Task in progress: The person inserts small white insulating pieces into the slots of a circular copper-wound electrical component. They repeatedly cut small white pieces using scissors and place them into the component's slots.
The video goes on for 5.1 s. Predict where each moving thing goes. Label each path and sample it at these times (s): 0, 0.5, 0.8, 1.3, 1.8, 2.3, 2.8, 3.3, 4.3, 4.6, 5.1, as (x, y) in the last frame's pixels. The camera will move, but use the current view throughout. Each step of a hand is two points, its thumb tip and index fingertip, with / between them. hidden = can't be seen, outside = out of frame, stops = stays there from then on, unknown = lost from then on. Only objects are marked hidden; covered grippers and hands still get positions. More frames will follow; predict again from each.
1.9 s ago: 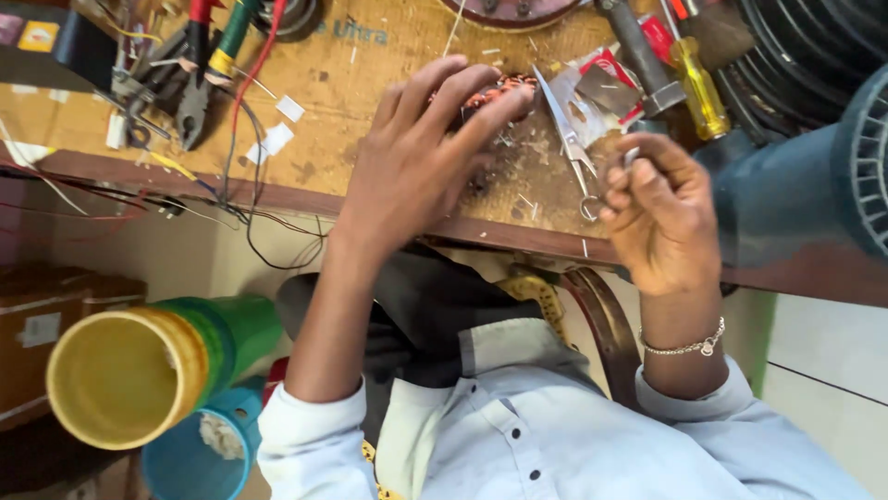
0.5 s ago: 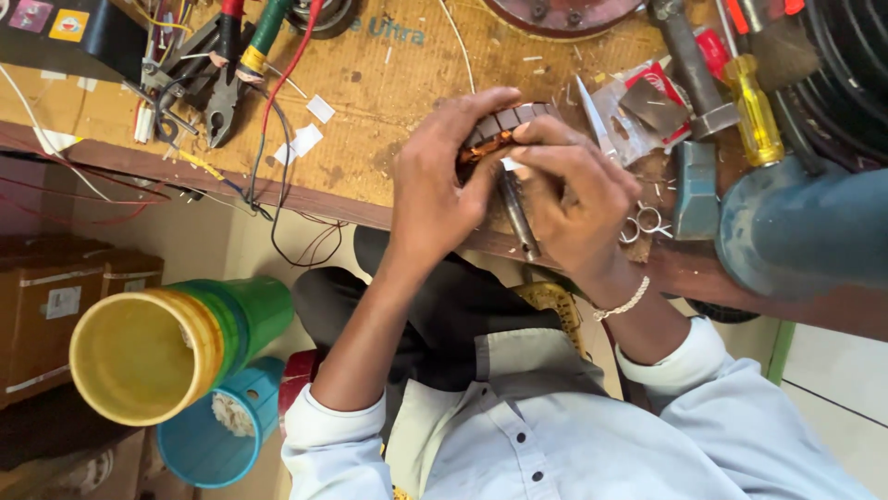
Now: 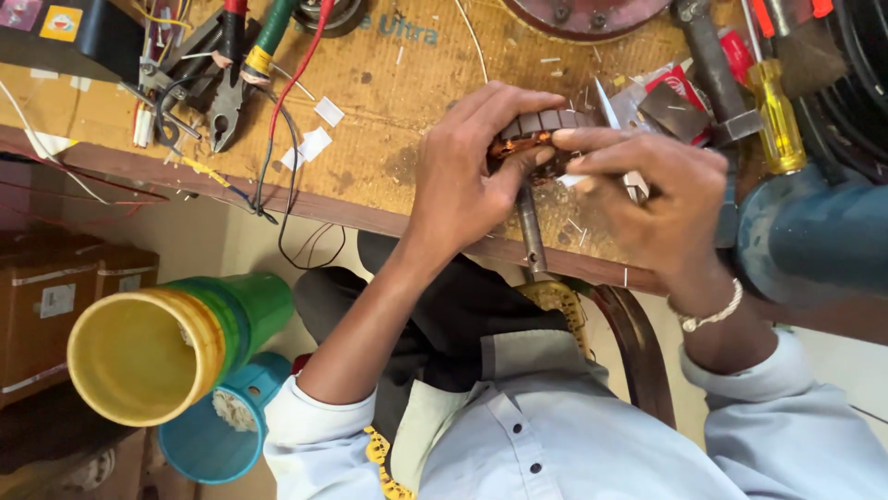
copper-wound circular stator with shaft: (524, 136) (543, 135) (538, 139) (541, 148) (556, 146) (571, 141) (568, 139) (568, 142) (574, 136) (570, 117) (570, 117)
small white insulating piece: (569, 181) (576, 136) (569, 138) (570, 148) (577, 156) (592, 146) (590, 144) (592, 149) (592, 139) (591, 121) (590, 118)
left hand: (544, 153)/(555, 96) (553, 153)/(563, 91) (556, 155)/(564, 94) (566, 153)/(570, 105) (561, 167)/(568, 113) (574, 160)/(572, 111) (577, 155)/(567, 107) (581, 159)/(573, 108) (583, 152)/(574, 104) (579, 136)/(565, 98) (578, 131)/(559, 105)
right hand: (580, 155)/(584, 153) (594, 128)/(602, 125) (589, 135)/(593, 122) (587, 151)/(590, 134) (598, 172)/(605, 156) (615, 157)/(617, 145) (612, 151)/(614, 143) (611, 152)/(616, 143) (599, 152)/(601, 139) (619, 143)/(612, 129) (607, 133)/(602, 117)

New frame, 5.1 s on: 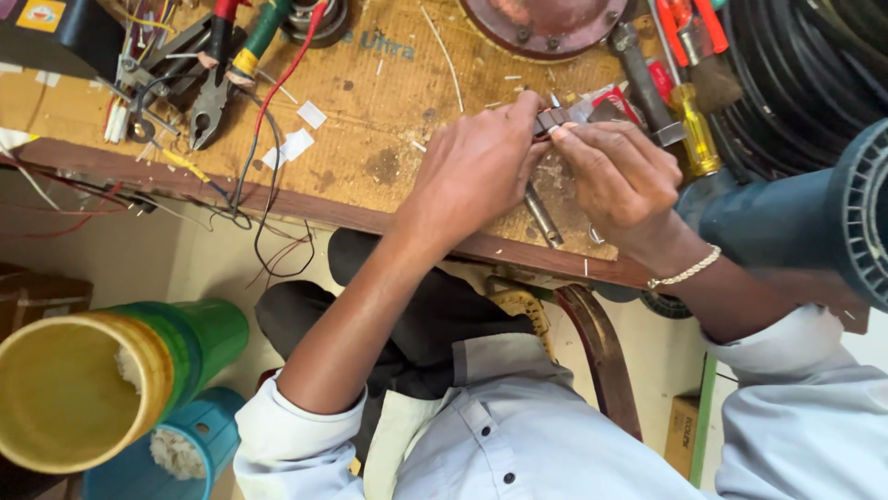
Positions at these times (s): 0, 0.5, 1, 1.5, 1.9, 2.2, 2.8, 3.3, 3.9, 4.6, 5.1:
copper-wound circular stator with shaft: (536, 131) (536, 123) (527, 120) (495, 143) (499, 151) stops
small white insulating piece: (554, 129) (554, 139) (554, 150) (520, 165) (520, 175) (525, 185) (529, 188) (528, 186) (532, 181) (531, 183) (538, 183)
left hand: (543, 142)/(525, 120) (537, 146)/(519, 120) (527, 156)/(544, 105) (508, 172)/(504, 121) (516, 184)/(506, 137) (520, 195)/(506, 134) (532, 193)/(508, 142) (534, 191)/(508, 144) (530, 190)/(511, 144) (534, 184)/(515, 137) (537, 182)/(514, 144)
right hand: (568, 143)/(564, 127) (570, 149)/(559, 130) (551, 152)/(576, 107) (528, 174)/(539, 115) (523, 179)/(533, 127) (523, 190)/(535, 136) (531, 190)/(542, 137) (529, 188)/(538, 135) (537, 184)/(542, 134) (537, 178)/(546, 128) (533, 175)/(546, 131)

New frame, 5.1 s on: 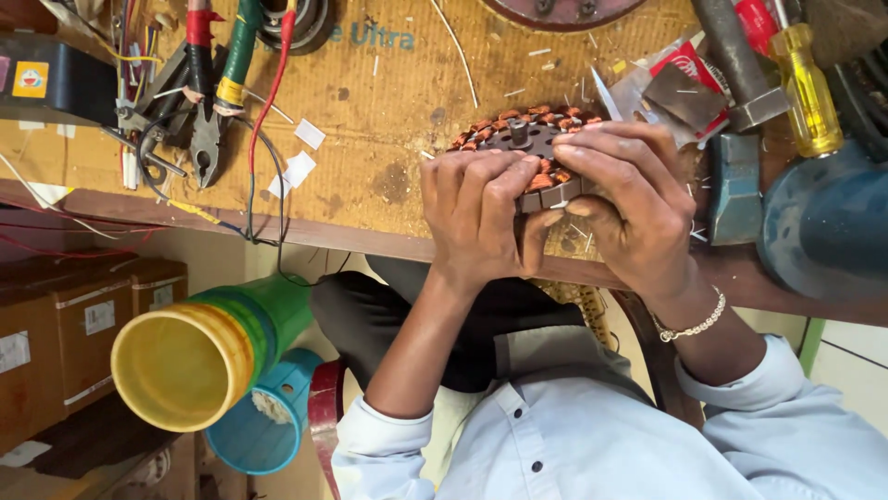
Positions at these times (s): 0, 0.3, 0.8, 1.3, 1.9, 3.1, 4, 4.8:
copper-wound circular stator with shaft: (524, 153) (524, 150) (527, 138) (539, 150) (539, 160) stops
steel scissors: (630, 144) (630, 144) (630, 144) (630, 144) (630, 144) (630, 144) (630, 144) (689, 208)
small white insulating piece: (294, 172) (294, 172) (294, 172) (294, 172) (294, 172) (294, 172) (333, 192) hidden
left hand: (559, 200)/(530, 160) (558, 200)/(529, 158) (559, 192)/(527, 150) (566, 200)/(538, 153) (519, 196)/(536, 150) (280, 241)/(263, 229) (394, 235)/(332, 188) (324, 267)/(315, 265)
right hand: (554, 194)/(568, 145) (552, 194)/(566, 146) (561, 175)/(575, 138) (587, 179)/(576, 132) (577, 193)/(590, 139) (676, 167)/(668, 156) (716, 178)/(693, 167) (699, 306)/(721, 246)

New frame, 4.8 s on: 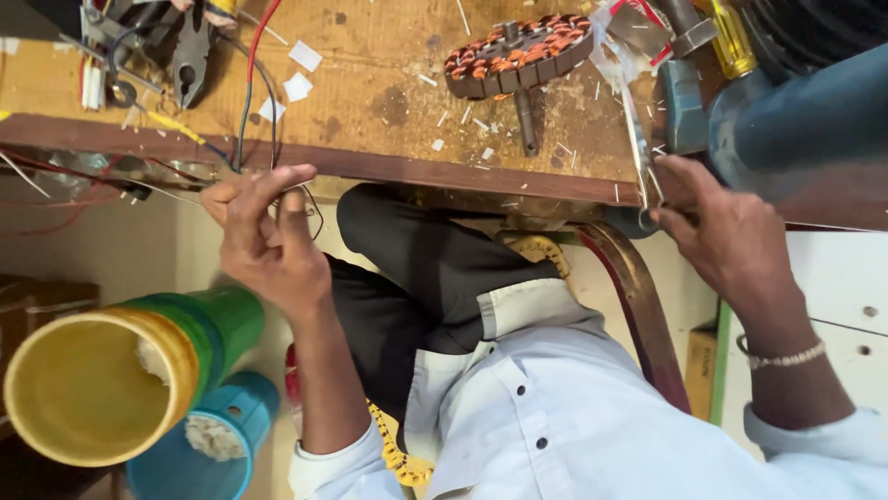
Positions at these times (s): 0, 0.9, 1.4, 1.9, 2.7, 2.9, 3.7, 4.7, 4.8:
steel scissors: (637, 139) (459, 242) (451, 243) (455, 247) (487, 193) (483, 201) (456, 254) (542, 199) (645, 154)
small white insulating piece: hidden (391, 223) (378, 231) (378, 231) (362, 221) (375, 224) (380, 230) (375, 222) (373, 215)
left hand: (303, 196)/(297, 186) (385, 216)/(383, 207) (371, 224)/(372, 215) (372, 221)/(377, 217) (363, 222)/(352, 217) (375, 223)/(371, 199) (374, 227)/(376, 220) (368, 221)/(372, 206) (375, 224)/(372, 201)
right hand: (659, 223)/(669, 165) (496, 332)/(460, 298) (491, 328)/(457, 294) (493, 320)/(463, 295) (491, 285)/(477, 255) (489, 292)/(473, 257) (489, 337)/(453, 302) (540, 291)/(520, 258) (602, 237)/(595, 198)

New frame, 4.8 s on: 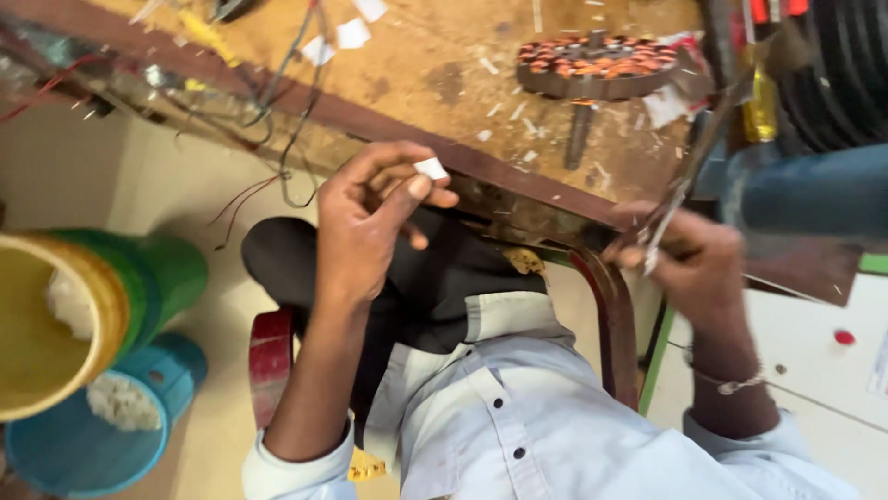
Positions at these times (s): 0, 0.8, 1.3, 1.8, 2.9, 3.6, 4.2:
steel scissors: (683, 183) (646, 121) stops
small white insulating piece: (430, 168) (484, 219) (452, 220) (480, 215) hidden (578, 214) (615, 194)
left hand: (423, 179)/(425, 154) (465, 218)/(468, 212) (436, 220)/(437, 217) (463, 216)/(464, 214) (518, 237)/(509, 234) (546, 219)/(542, 217) (589, 187)/(592, 171)
right hand: (619, 252)/(621, 213) (528, 233)/(521, 200) (471, 229)/(469, 210) (501, 231)/(517, 209) (604, 249)/(619, 225) (611, 220)/(618, 191) (659, 181)/(645, 166)

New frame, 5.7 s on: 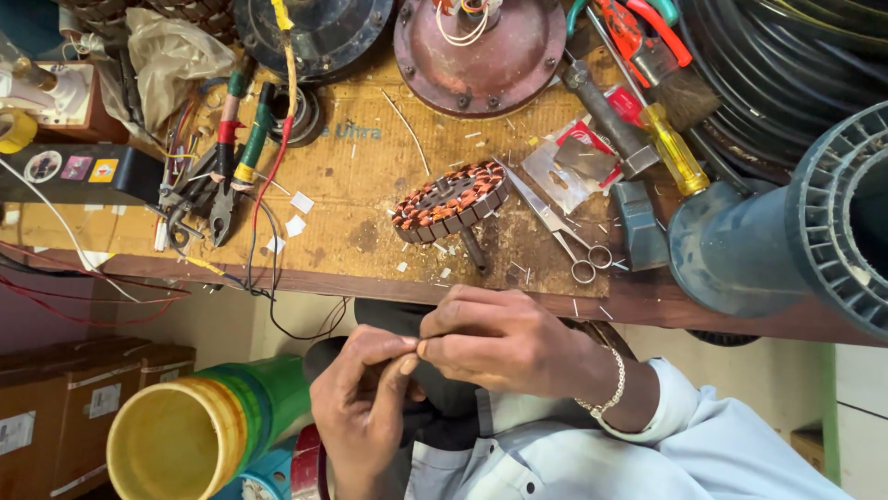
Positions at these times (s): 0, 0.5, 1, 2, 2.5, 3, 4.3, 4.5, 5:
copper-wound circular stator with shaft: (450, 201) (450, 201) (450, 201) (450, 201) (450, 201) (450, 201) (449, 199) (456, 214) (461, 216)
small white insulating piece: hidden hidden (429, 313) (425, 344) (453, 407) (482, 356) (514, 253) (511, 229) (497, 245)
left hand: (409, 352)/(408, 345) (418, 337)/(418, 332) (418, 314)/(415, 320) (421, 341)/(408, 338) (468, 395)/(435, 393) (495, 393)/(459, 346) (460, 211)/(412, 137) (459, 229)/(435, 151) (469, 240)/(454, 164)
right hand: (434, 368)/(435, 350) (437, 356)/(442, 333) (439, 317)/(437, 296) (434, 348)/(442, 330) (464, 393)/(467, 379) (493, 336)/(486, 325) (524, 250)/(526, 231) (519, 226)/(530, 209) (504, 242)/(510, 238)

